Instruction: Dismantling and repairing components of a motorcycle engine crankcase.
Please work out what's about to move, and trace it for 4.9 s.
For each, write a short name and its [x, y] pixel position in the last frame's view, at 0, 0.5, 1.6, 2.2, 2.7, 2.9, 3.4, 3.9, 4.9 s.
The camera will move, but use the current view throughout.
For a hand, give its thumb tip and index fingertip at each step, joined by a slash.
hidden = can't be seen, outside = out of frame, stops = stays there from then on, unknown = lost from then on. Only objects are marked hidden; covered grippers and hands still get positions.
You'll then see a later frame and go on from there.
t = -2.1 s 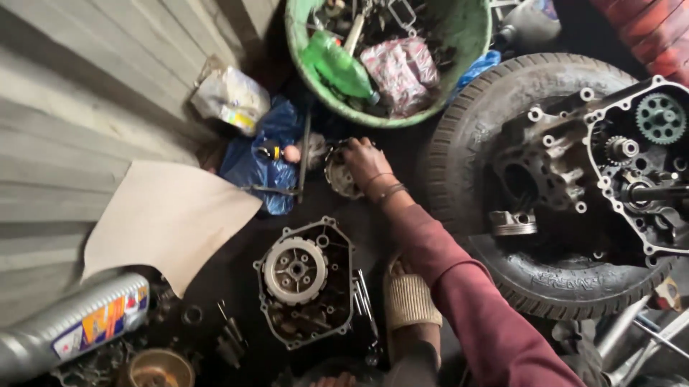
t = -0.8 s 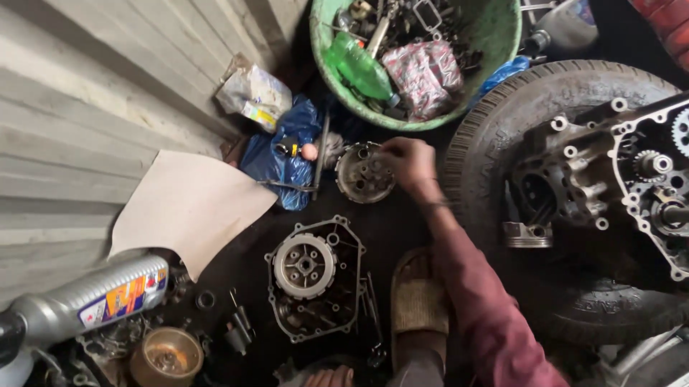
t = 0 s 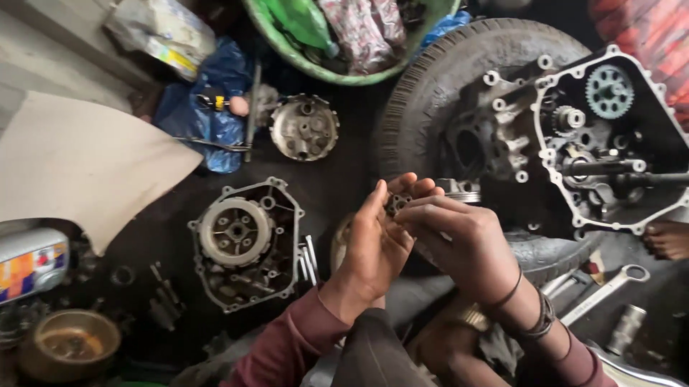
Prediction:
star-shaped metal gear shift cam: [397, 203] [431, 209] hidden [523, 207] [545, 201] [571, 210] [575, 215] [572, 176] [568, 194]
left hand: [377, 183]/[412, 178] [422, 182]/[441, 197] [596, 194]/[558, 235] [549, 182]/[534, 222] [563, 157]/[565, 204] [598, 158]/[582, 216] [610, 164]/[591, 224] [596, 134]/[591, 186] [585, 158]/[584, 203]
right hand: [409, 230]/[403, 216] [512, 241]/[502, 224] [595, 229]/[589, 216] [582, 236]/[581, 218] [615, 249]/[608, 219] [575, 287]/[547, 234] [632, 270]/[612, 235] [599, 254]/[589, 233] [579, 248]/[574, 232]

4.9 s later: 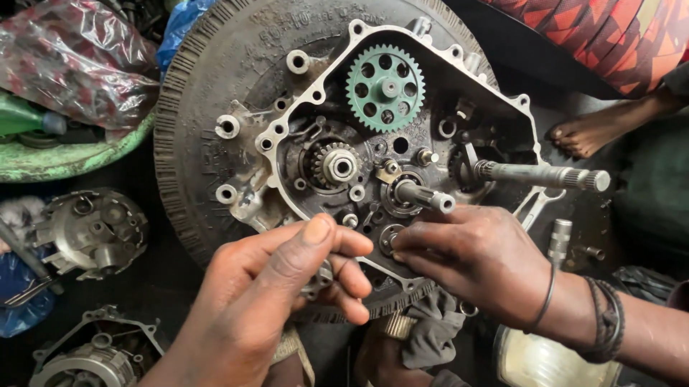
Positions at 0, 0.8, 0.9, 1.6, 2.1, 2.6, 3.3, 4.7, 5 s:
star-shaped metal gear shift cam: [318, 279] hidden hidden hidden [342, 283] [307, 255] [238, 200] hidden [331, 257]
left hand: [311, 222]/[361, 254] [275, 254]/[316, 264] [258, 255]/[301, 264] [253, 256]/[289, 257] [315, 243]/[379, 244] [373, 218]/[426, 248] [164, 107]/[274, 141] [276, 207]/[365, 217] [323, 269]/[380, 202]
right hand: [410, 263]/[398, 244] [435, 279]/[389, 248] [442, 275]/[396, 246] [413, 275]/[387, 254] [371, 368]/[339, 288] [369, 319]/[355, 259] [432, 278]/[428, 258] [410, 259]/[408, 244] [453, 256]/[444, 238]

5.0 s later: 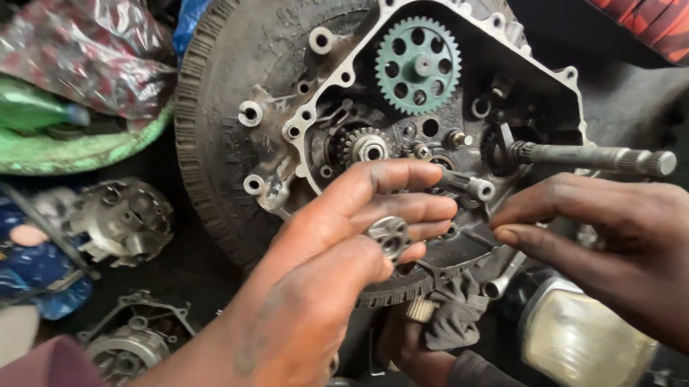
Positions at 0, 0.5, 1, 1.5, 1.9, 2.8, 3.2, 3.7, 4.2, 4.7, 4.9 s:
star-shaped metal gear shift cam: [388, 238] [491, 222] [482, 255] [447, 235] [449, 232] [442, 243] [444, 242] stops
left hand: [383, 249]/[440, 182] [473, 244]/[491, 144] [480, 251]/[479, 169] [433, 234]/[455, 205] [429, 221]/[446, 200] [424, 238]/[434, 213] [431, 238]/[434, 211] [430, 240]/[432, 206] [422, 239]/[434, 200] [421, 232]/[433, 197] [431, 241]/[435, 207]
right hand: [510, 244]/[499, 225] [501, 245]/[482, 192] [483, 268]/[471, 242] [469, 240]/[465, 237] [480, 232]/[469, 229] [465, 243]/[458, 228] [475, 243]/[460, 228] [465, 247]/[455, 226] [449, 260]/[445, 236] [448, 252]/[469, 235] [491, 259]/[479, 228]

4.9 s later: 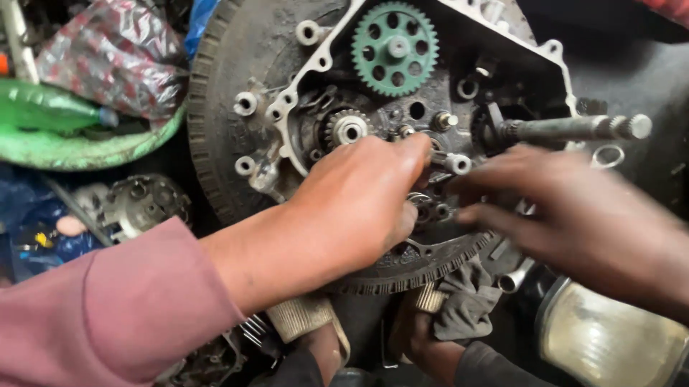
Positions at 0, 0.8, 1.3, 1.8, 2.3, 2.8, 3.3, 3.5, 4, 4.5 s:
straight steel punch rod: [502, 247] [502, 247] [502, 247] [502, 247] [502, 247] [502, 247] [502, 247] [502, 247] [542, 227] outside
left hand: [402, 205]/[403, 172] [416, 202]/[400, 158] [422, 220]/[406, 156] [409, 208]/[403, 165] [401, 195]/[406, 164] [370, 184]/[393, 146] [407, 273]/[477, 220] [412, 254]/[487, 216] [408, 268]/[459, 220] [400, 245]/[448, 205]
right hand: [465, 222]/[456, 194] [534, 283]/[523, 269] [493, 250]/[445, 208] [474, 257]/[430, 213] [509, 251]/[464, 200] [485, 298]/[481, 267] [455, 312]/[436, 283] [453, 315]/[441, 285] [515, 224]/[524, 231] [623, 272]/[627, 238]

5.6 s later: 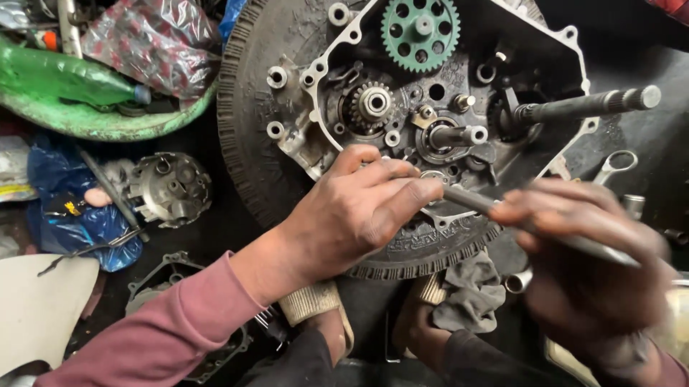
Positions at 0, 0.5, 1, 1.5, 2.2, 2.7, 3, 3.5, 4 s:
straight steel punch rod: [533, 223] [550, 236] hidden hidden [518, 232] stops
small round metal cover plate: hidden hidden hidden hidden hidden [137, 187] [214, 227] [479, 174] [456, 141]
left hand: [413, 202]/[438, 182] [421, 207]/[429, 192] [412, 210]/[435, 190] [127, 215]/[127, 207] [163, 185]/[146, 171] [150, 185]/[145, 162] [178, 210]/[177, 178] [444, 160]/[452, 117] [443, 117]/[453, 75]
right hand: [518, 226]/[553, 204] [552, 259]/[550, 228] unknown

